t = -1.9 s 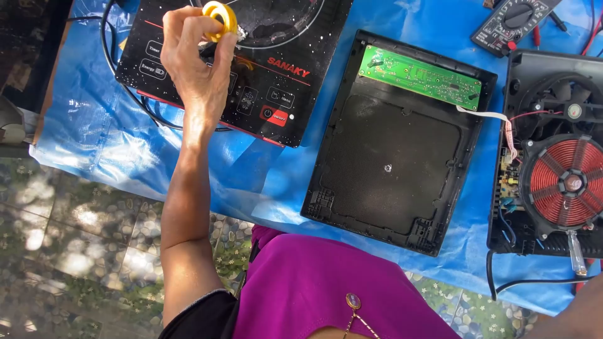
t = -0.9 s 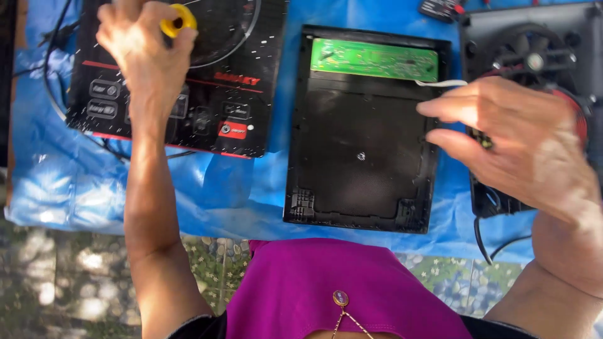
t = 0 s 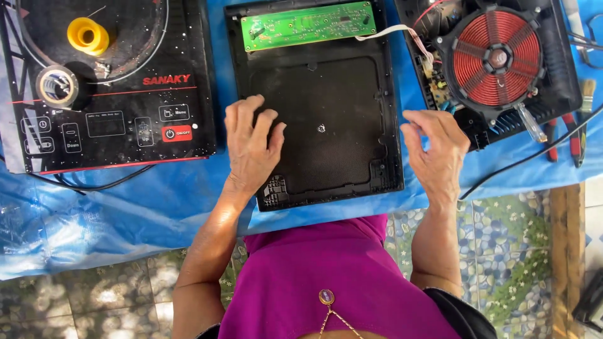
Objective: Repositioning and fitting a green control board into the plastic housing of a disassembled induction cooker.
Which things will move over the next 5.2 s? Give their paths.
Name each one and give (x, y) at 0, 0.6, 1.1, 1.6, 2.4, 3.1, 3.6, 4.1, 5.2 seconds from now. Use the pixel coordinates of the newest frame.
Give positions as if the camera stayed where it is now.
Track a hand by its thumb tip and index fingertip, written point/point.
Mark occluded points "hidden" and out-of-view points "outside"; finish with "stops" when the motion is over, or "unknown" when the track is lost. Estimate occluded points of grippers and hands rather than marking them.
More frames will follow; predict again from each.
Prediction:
green control circuit board: (308, 25) (308, 25) (301, 23) (303, 20) (304, 20) (306, 21) (308, 13) (306, 18) (308, 23)
left hand: (281, 121)/(274, 118) (289, 115)/(285, 98) (275, 87)/(269, 69) (274, 86)/(268, 68) (273, 86)/(267, 71) (274, 87)/(268, 74) (274, 88)/(269, 74) (275, 87)/(268, 72) (296, 76)/(278, 46)
right hand: (406, 118)/(405, 113) (384, 47)/(383, 31) (322, 44)/(316, 5) (326, 48)/outside (327, 40)/(316, 13) (333, 45)/(317, 2) (333, 38)/outside (333, 45)/outside (370, 25)/outside

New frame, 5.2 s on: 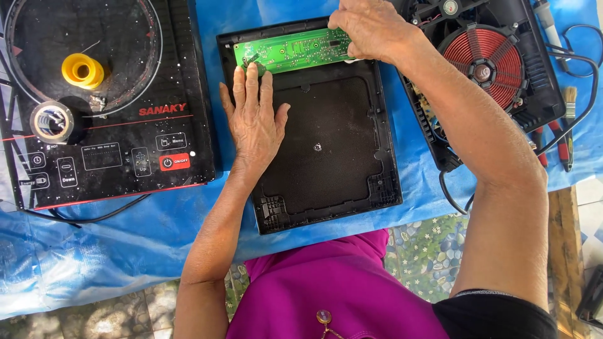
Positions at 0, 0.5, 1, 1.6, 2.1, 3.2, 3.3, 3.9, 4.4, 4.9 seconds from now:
clear-handled tester screwdriver: (516, 132) (516, 132) (516, 132) (516, 132) (516, 132) (535, 136) (558, 131) (351, 23) (312, 10) outside
left hand: (287, 102)/(269, 75) (320, 91)/(307, 58) (318, 85)/(307, 55) (315, 86)/(311, 54) (315, 84)/(314, 56) (313, 90)/(305, 58) (313, 91)/(305, 58) (318, 91)/(305, 55) (318, 91)/(302, 52) (319, 89)/(300, 57)
right hand: (357, 50)/(335, 23) (352, 60)/(341, 36) (387, 59)/(374, 61) (360, 64)/(358, 54) (361, 82)/(366, 61) (571, 145)/(563, 147) outside/(580, 159) (353, 14)/(345, 11) outside outside

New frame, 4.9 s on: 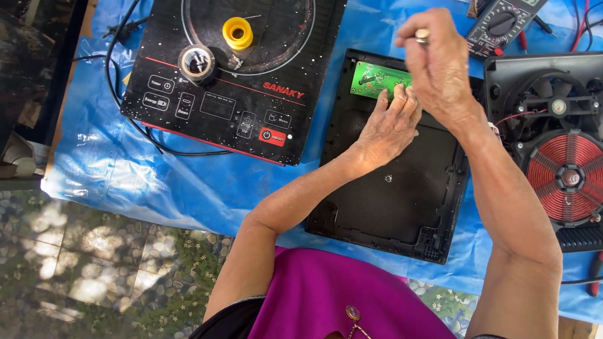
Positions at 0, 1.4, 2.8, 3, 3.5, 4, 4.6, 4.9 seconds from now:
clear-handled tester screwdriver: (422, 40) (311, 48) (458, 69) (451, 66) (430, 58) (405, 49) (397, 53) (433, 63)
right hand: (414, 38)/(403, 33) (245, 54)/(259, 53) (403, 50)/(411, 47) (405, 50)/(410, 47) (427, 40)/(426, 47) (404, 64)/(392, 68) (390, 65)/(382, 62) (376, 56)/(366, 52)

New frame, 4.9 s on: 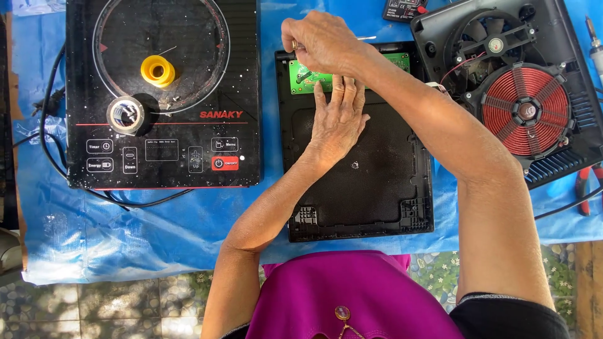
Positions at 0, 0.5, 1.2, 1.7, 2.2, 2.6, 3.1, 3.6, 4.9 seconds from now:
clear-handled tester screwdriver: (356, 39) (341, 34) (340, 33) (331, 35) (334, 34) (339, 36) (337, 34) (342, 28) (307, 43)
left hand: (365, 115)/(359, 77) (366, 116)/(360, 84) (365, 116)/(361, 81) (352, 110)/(360, 94) (349, 110)/(361, 84) (347, 110)/(361, 84) (351, 110)/(360, 89) (352, 108)/(363, 85) (324, 103)/(296, 68)
right hand: (302, 48)/(291, 48) (293, 49)/(282, 42) (293, 51)/(277, 48) (287, 53)/(278, 51) (288, 51)/(281, 56) (301, 54)/(283, 53) (302, 53)/(285, 57) (294, 58)/(297, 58) (307, 30)/(323, 38)

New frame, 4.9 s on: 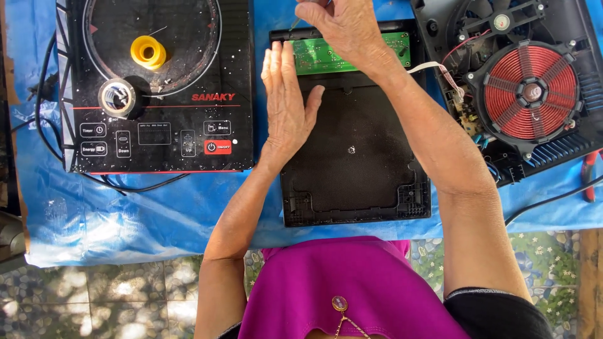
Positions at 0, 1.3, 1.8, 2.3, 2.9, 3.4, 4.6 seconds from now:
clear-handled tester screwdriver: (299, 19) (309, 11) (299, 16) (297, 15) (296, 18) (286, 9) (281, 8)
left hand: (319, 83)/(289, 46) (307, 86)/(285, 60) (308, 86)/(285, 61) (309, 86)/(285, 60) (308, 85)/(285, 59) (309, 81)/(283, 54) (304, 75)/(282, 46)
right hand: (299, 5)/(316, 13) (296, 9)/(302, 3) (285, 18)/(291, 13) (283, 17)/(289, 12) (283, 18)/(289, 16) (280, 13)/(281, 6) (279, 15)/outside

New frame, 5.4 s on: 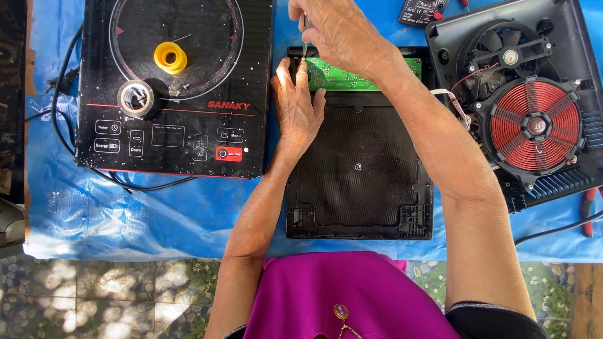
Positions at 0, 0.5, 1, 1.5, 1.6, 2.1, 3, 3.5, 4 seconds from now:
clear-handled tester screwdriver: (306, 30) (305, 39) (304, 47) (305, 45) (304, 50) (312, 48) (322, 44) (327, 44) (331, 32)

